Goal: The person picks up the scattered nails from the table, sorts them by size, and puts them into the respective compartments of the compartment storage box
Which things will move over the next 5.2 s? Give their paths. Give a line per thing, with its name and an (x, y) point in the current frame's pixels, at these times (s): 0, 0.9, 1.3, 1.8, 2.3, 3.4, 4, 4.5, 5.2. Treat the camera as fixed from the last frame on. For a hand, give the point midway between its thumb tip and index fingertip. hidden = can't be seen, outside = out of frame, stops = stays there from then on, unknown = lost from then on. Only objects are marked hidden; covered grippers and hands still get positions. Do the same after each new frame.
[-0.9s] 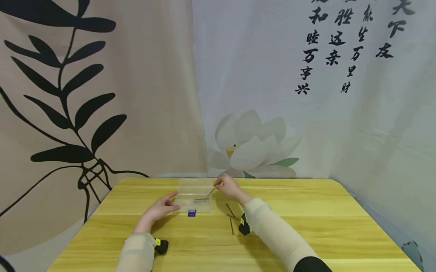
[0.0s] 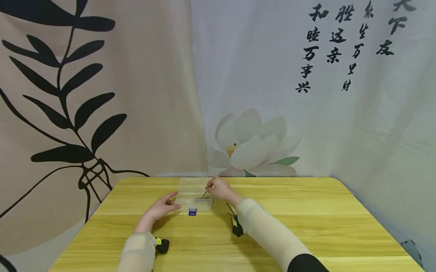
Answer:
long metal nail: (235, 218) (235, 218) (235, 218) (235, 218) (234, 220) (237, 208) (238, 195) (236, 195) (218, 189)
right hand: (203, 189) (223, 191) (231, 205) (237, 219) (236, 221) (238, 208) (240, 196) (237, 195) (220, 190)

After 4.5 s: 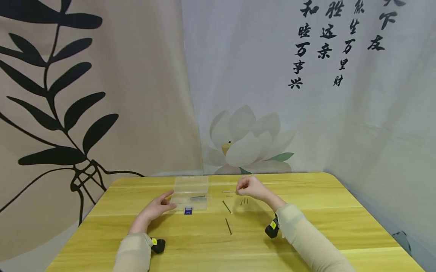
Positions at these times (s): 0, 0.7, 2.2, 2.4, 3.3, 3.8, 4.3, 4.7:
long metal nail: (231, 192) (213, 187) (197, 196) (197, 196) hidden hidden hidden hidden
right hand: (232, 192) (215, 188) (199, 194) (199, 195) (219, 198) (225, 212) (225, 220) (225, 225)

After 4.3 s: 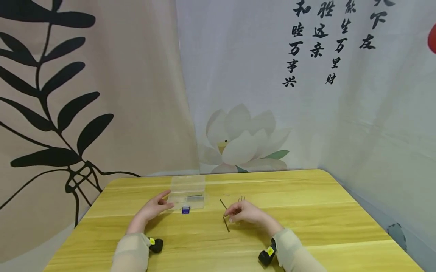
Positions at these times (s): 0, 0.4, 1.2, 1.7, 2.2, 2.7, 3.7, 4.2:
long metal nail: (226, 224) (226, 224) (226, 222) (229, 218) (232, 215) (232, 217) (233, 209) (232, 199)
right hand: (223, 218) (223, 222) (224, 229) (228, 225) (234, 218) (236, 216) (236, 209) (235, 199)

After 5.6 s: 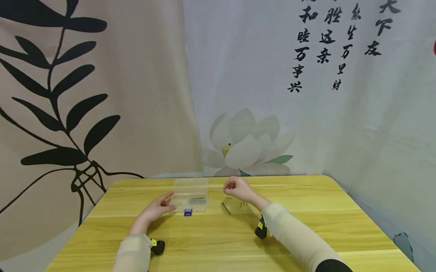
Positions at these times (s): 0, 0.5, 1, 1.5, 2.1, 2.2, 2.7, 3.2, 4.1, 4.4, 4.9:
long metal nail: (217, 190) (211, 188) (202, 189) (196, 189) (188, 193) (187, 194) (186, 195) stops
right hand: (220, 190) (214, 189) (205, 188) (199, 190) (192, 193) (190, 194) (188, 194) (192, 191) (219, 200) (223, 204) (225, 208)

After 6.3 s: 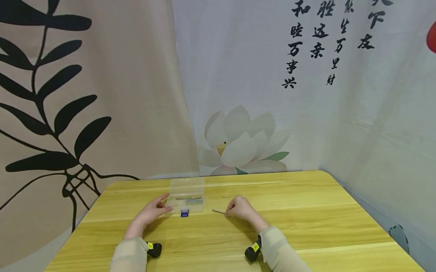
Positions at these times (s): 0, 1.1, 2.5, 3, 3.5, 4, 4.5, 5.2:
long metal nail: (219, 212) (220, 207) (220, 188) (212, 189) (203, 186) (194, 187) (187, 194) (184, 200)
right hand: (223, 215) (223, 209) (223, 191) (215, 192) (207, 188) (198, 188) (191, 193) (186, 196)

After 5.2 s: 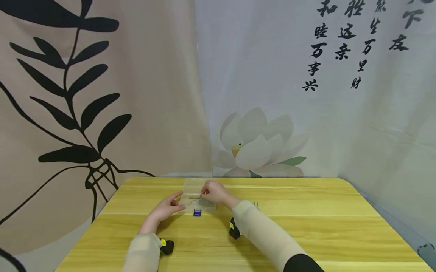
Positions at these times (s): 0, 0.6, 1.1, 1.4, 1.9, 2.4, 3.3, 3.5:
right hand: (197, 196) (203, 192) (223, 186) (236, 186) (253, 193) (255, 200) (255, 204) (255, 204)

